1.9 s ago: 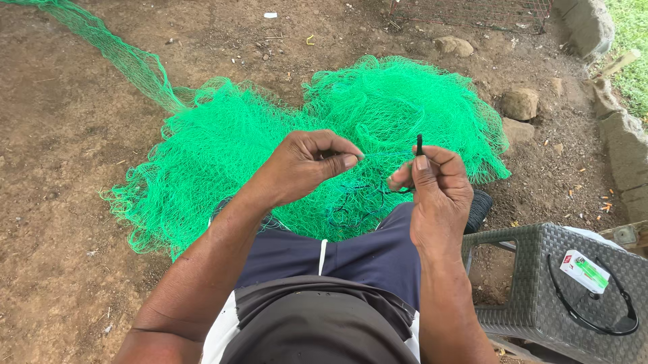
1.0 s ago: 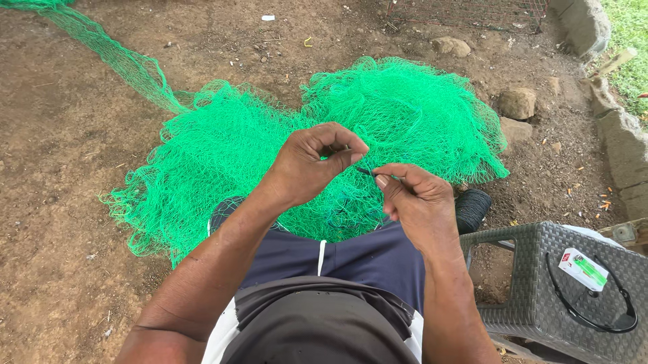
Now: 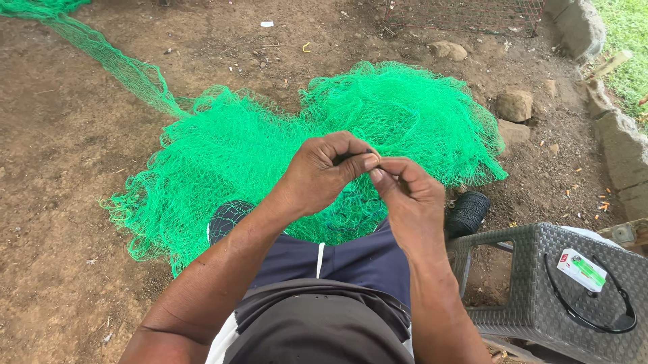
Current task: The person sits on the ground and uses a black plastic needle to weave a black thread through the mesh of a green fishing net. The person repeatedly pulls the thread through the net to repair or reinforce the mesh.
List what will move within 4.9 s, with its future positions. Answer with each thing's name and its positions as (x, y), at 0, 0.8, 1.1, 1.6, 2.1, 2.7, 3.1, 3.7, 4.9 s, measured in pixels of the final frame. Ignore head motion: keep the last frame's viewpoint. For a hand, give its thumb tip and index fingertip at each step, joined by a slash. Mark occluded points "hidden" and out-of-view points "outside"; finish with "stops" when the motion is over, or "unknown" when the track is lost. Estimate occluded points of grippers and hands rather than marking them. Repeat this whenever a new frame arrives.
black cord with stiff needle-like tip: (378, 165) (418, 152) (379, 166) (378, 168) (383, 165) (430, 151) (428, 147) (370, 171) (394, 156)
left hand: (373, 161)/(375, 159) (353, 168)/(361, 160) (356, 162)/(361, 160) (369, 161)/(374, 156) (373, 166)/(378, 160) (358, 174)/(360, 164) (359, 160)/(356, 159) (368, 156)/(369, 155) (369, 154)/(374, 147)
right hand: (374, 174)/(374, 167) (414, 161)/(409, 152) (381, 177)/(377, 164) (380, 178)/(377, 169) (380, 173)/(379, 164) (422, 162)/(417, 156) (420, 159)/(415, 152) (377, 181)/(373, 172) (393, 167)/(390, 160)

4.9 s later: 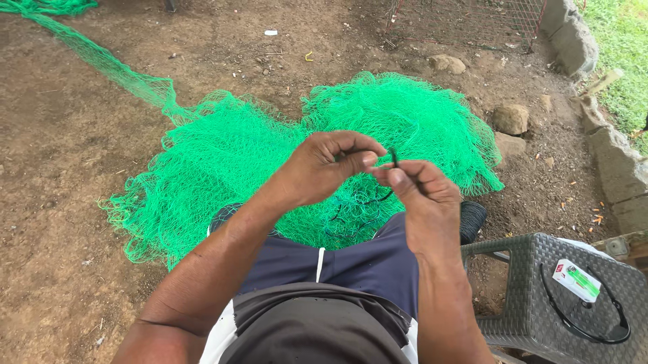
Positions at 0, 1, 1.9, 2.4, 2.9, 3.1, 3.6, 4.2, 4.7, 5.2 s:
black cord with stiff needle-like tip: (395, 163) (430, 157) (432, 153) (434, 156) (376, 181) (382, 174) (378, 177) (398, 165) (413, 161) (383, 174)
left hand: (372, 160)/(377, 154) (369, 176)/(369, 178) (364, 164)/(372, 145) (376, 165)/(378, 165) (364, 165)/(369, 163) (370, 169)/(374, 169) (365, 152)/(365, 153) (356, 163)/(361, 159) (368, 163)/(369, 161) (375, 163)/(387, 154)
right hand: (394, 173)/(391, 166) (428, 168)/(419, 163) (430, 165)/(425, 154) (432, 168)/(426, 159) (385, 187)/(381, 179) (388, 180)/(383, 175) (400, 180)/(393, 175) (397, 176)/(394, 171) (414, 172)/(413, 167) (387, 182)/(387, 173)

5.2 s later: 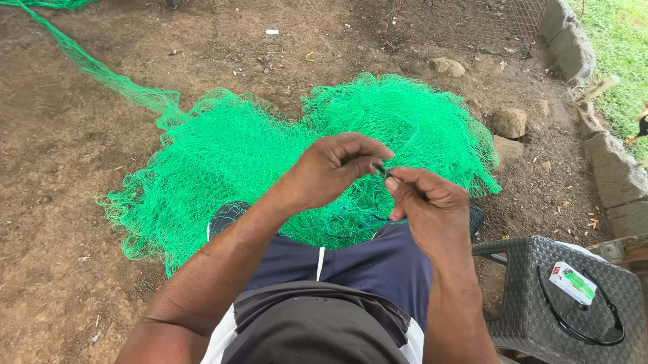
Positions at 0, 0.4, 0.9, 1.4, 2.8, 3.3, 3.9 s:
black cord with stiff needle-like tip: (385, 173) (380, 169) (380, 172) (409, 154) (379, 176) (382, 170) (372, 155)
left hand: (377, 162)/(388, 153) (370, 148)/(375, 145) (382, 160)/(386, 160) (363, 165)/(368, 159) (368, 156)/(372, 147) (374, 182)/(382, 173) (354, 129)/(362, 133)
right hand: (388, 182)/(388, 172) (392, 182)/(386, 173) (383, 183)/(381, 173) (412, 171)/(407, 166) (395, 183)/(389, 179) (396, 177)/(389, 173) (406, 184)/(400, 175)

